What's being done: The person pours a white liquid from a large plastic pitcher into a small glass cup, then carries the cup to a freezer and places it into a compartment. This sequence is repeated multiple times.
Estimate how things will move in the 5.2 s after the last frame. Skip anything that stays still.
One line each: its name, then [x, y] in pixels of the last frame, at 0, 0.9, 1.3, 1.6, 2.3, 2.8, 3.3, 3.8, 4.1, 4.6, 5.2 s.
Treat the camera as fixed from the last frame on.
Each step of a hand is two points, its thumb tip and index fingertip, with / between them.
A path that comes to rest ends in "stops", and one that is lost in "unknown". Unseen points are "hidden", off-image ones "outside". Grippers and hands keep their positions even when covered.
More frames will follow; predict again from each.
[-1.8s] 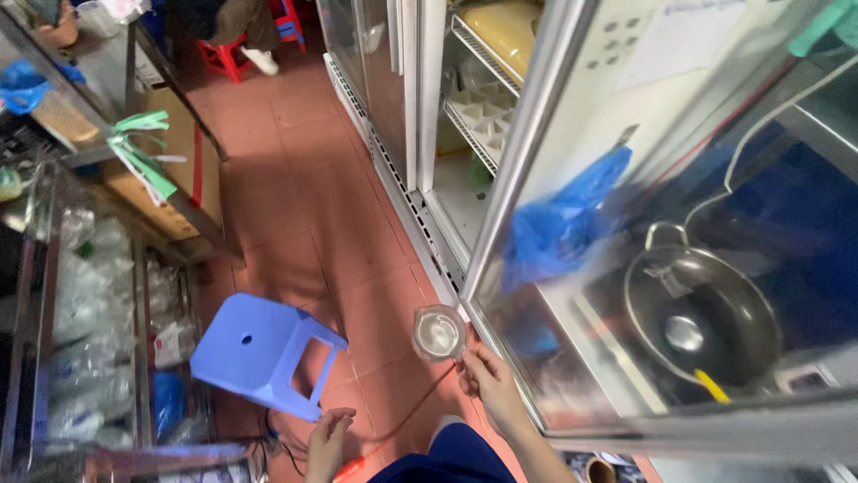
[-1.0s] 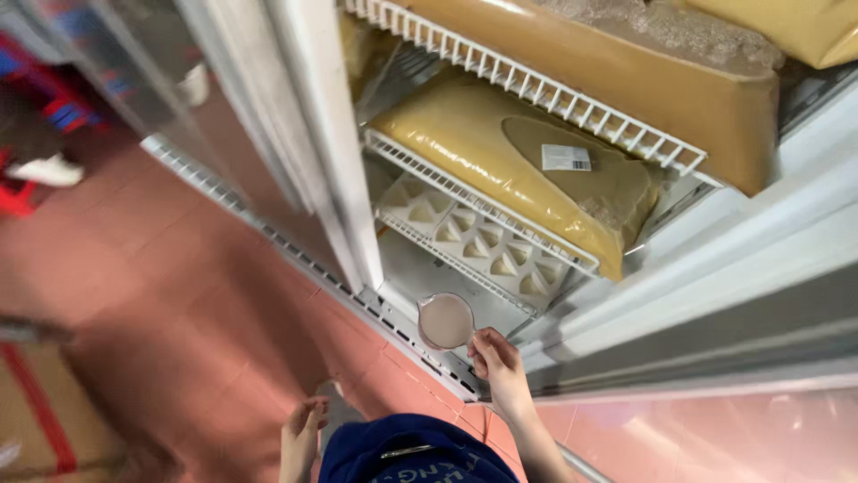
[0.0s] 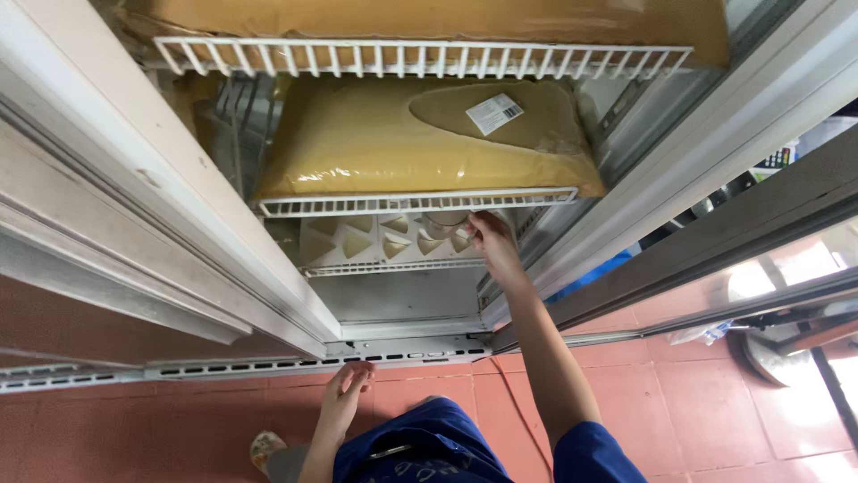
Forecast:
small clear measuring cup: [445, 221] [437, 223] [431, 213] [431, 214] [431, 201] [436, 197] [438, 200] [438, 201] [437, 202] [431, 201] [428, 200]
left hand: [364, 372]/[371, 372] [328, 381]/[336, 385] [345, 384]/[354, 387] [348, 389]/[357, 388] [330, 404]/[341, 399] stops
right hand: [475, 217]/[470, 224] [467, 212]/[460, 219] [461, 196]/[455, 208] [456, 192]/[452, 203] [453, 175]/[451, 185] [456, 171]/[461, 164] [455, 169]/[460, 161] [454, 171]/[460, 163] [453, 173]/[459, 164] [446, 172]/[447, 170] [441, 168]/[449, 157]

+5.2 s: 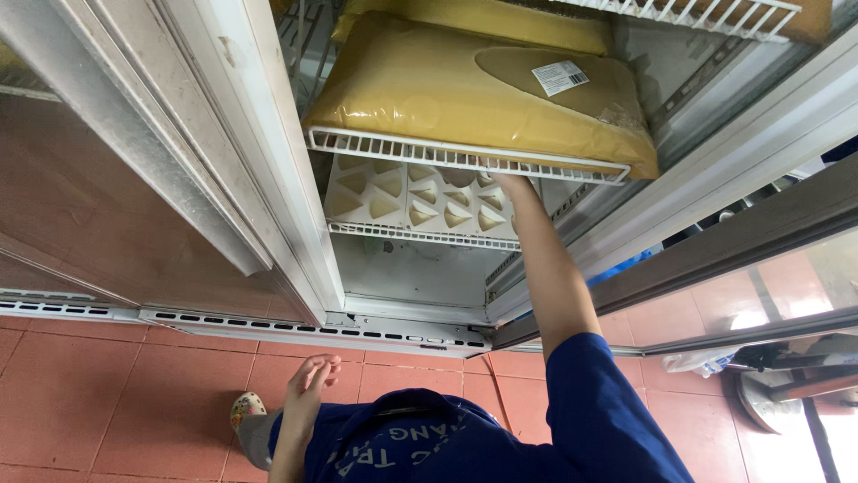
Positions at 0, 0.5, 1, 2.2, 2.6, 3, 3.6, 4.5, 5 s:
small clear measuring cup: [459, 174] [462, 177] [492, 171] [502, 183] [503, 183] [499, 183] [479, 180] [469, 186] [471, 188]
right hand: [479, 142]/[487, 134] [483, 140]/[486, 133] [512, 146]/[522, 131] [518, 152]/[536, 126] [514, 153]/[532, 126] [516, 156]/[525, 142] [506, 153]/[516, 139] [479, 159]/[482, 148] [480, 158]/[484, 146]

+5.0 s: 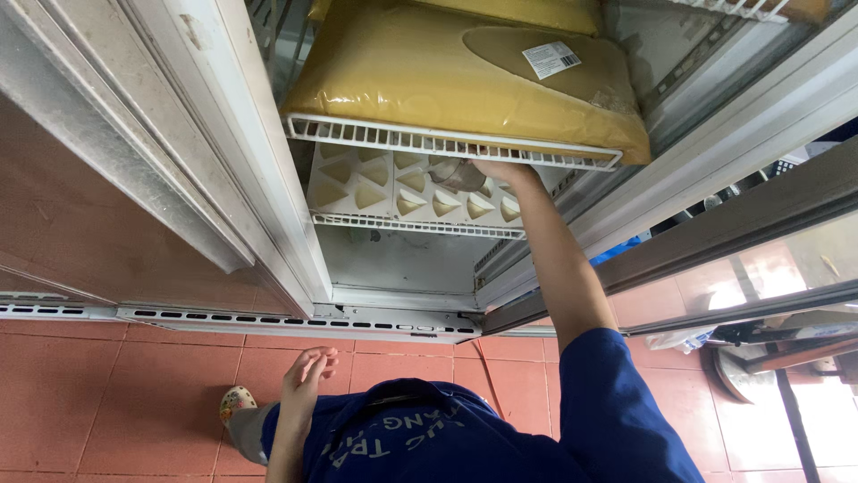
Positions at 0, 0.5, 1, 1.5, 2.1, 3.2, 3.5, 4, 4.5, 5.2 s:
small clear measuring cup: [457, 174] [454, 168] [485, 176] [486, 177] [487, 178] [482, 179] [482, 178] [482, 166] [498, 166] [473, 191]
right hand: [465, 144]/[469, 131] [481, 137]/[487, 127] [489, 141]/[499, 120] [487, 150]/[496, 129] [488, 140]/[500, 113] [482, 149]/[486, 124] [484, 149]/[492, 125] [525, 142]/[522, 150] [523, 156]/[529, 161] [483, 193]/[485, 174]

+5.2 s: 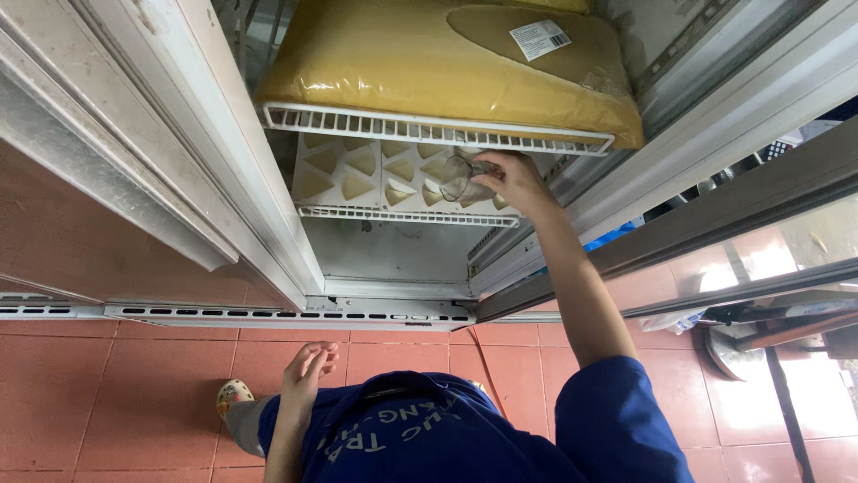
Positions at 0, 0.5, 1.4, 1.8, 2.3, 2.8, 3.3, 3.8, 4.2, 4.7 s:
small clear measuring cup: [464, 180] [458, 178] [446, 179] [443, 177] [444, 176] [446, 175] [467, 193] [461, 192] [466, 200] [467, 211]
left hand: [322, 350]/[332, 346] [319, 351]/[328, 347] [319, 350]/[330, 346] [319, 349]/[330, 345] [320, 349]/[330, 345] [321, 348]/[331, 344] [326, 345]/[335, 343] [327, 315]/[336, 317] [336, 292]/[346, 296] [340, 297]/[350, 301]
right hand: [474, 182]/[476, 163] [463, 180]/[465, 158] [451, 188]/[440, 165] [451, 192]/[434, 173] [453, 194]/[438, 178] [450, 196]/[440, 178] [476, 174]/[481, 165] [490, 182]/[486, 196] [476, 182]/[484, 182] [474, 195]/[484, 196]

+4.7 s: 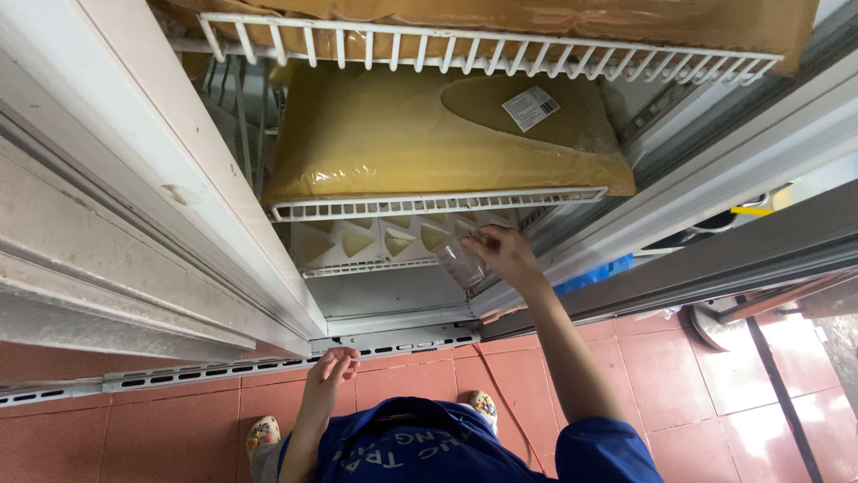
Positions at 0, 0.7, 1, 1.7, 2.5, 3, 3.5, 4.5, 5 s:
small clear measuring cup: [461, 259] [547, 374] [699, 423] [728, 266] [668, 219] [682, 215] [688, 214] [699, 215] [697, 218]
large translucent plastic pitcher: hidden hidden outside outside [769, 168] outside outside outside outside
left hand: [346, 355]/[356, 356] [484, 415]/[490, 420] [658, 471]/[673, 474] [715, 297]/[718, 306] [670, 237]/[678, 252] [684, 230]/[686, 246] [687, 229]/[690, 245] [698, 230]/[704, 246] [696, 232]/[703, 247]
right hand: [467, 244]/[476, 242] [582, 405]/[577, 393] [724, 482]/[723, 472] [765, 304]/[759, 301] [767, 163]/[755, 172] [847, 119]/[854, 120] outside stops

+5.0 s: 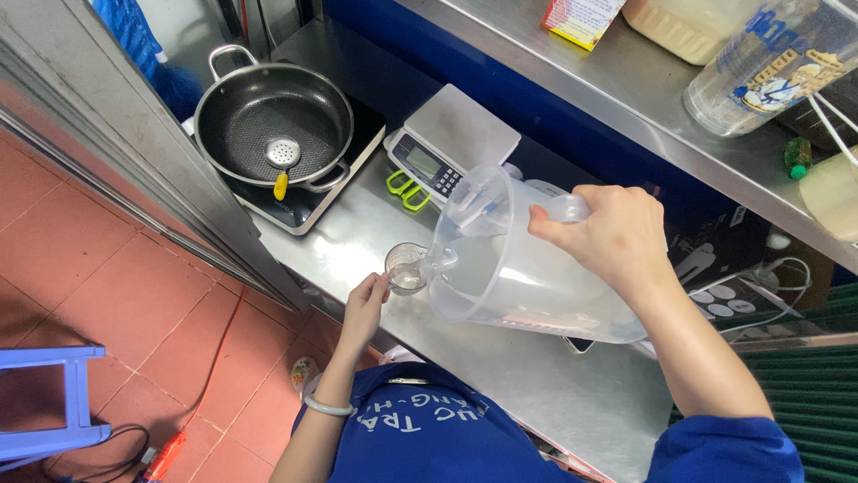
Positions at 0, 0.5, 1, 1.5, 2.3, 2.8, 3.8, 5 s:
small clear measuring cup: [406, 268] [406, 267] [408, 266] [403, 265] [393, 256] [394, 267] [406, 287] outside
large translucent plastic pitcher: [526, 259] [529, 257] [531, 256] [527, 260] [511, 266] [521, 279] [521, 279] hidden
left hand: [384, 276]/[385, 298] [383, 276]/[386, 298] [384, 275]/[387, 298] [381, 275]/[385, 295] [369, 271]/[375, 289] [373, 283]/[380, 296] [352, 333]/[363, 331] [22, 389]/[59, 365]
right hand: [530, 219]/[572, 220] [531, 216]/[571, 215] [533, 215]/[573, 211] [561, 223]/[587, 231] [591, 280]/[576, 284] [527, 382]/[520, 374] [417, 311]/[410, 317] [29, 257]/[28, 273]

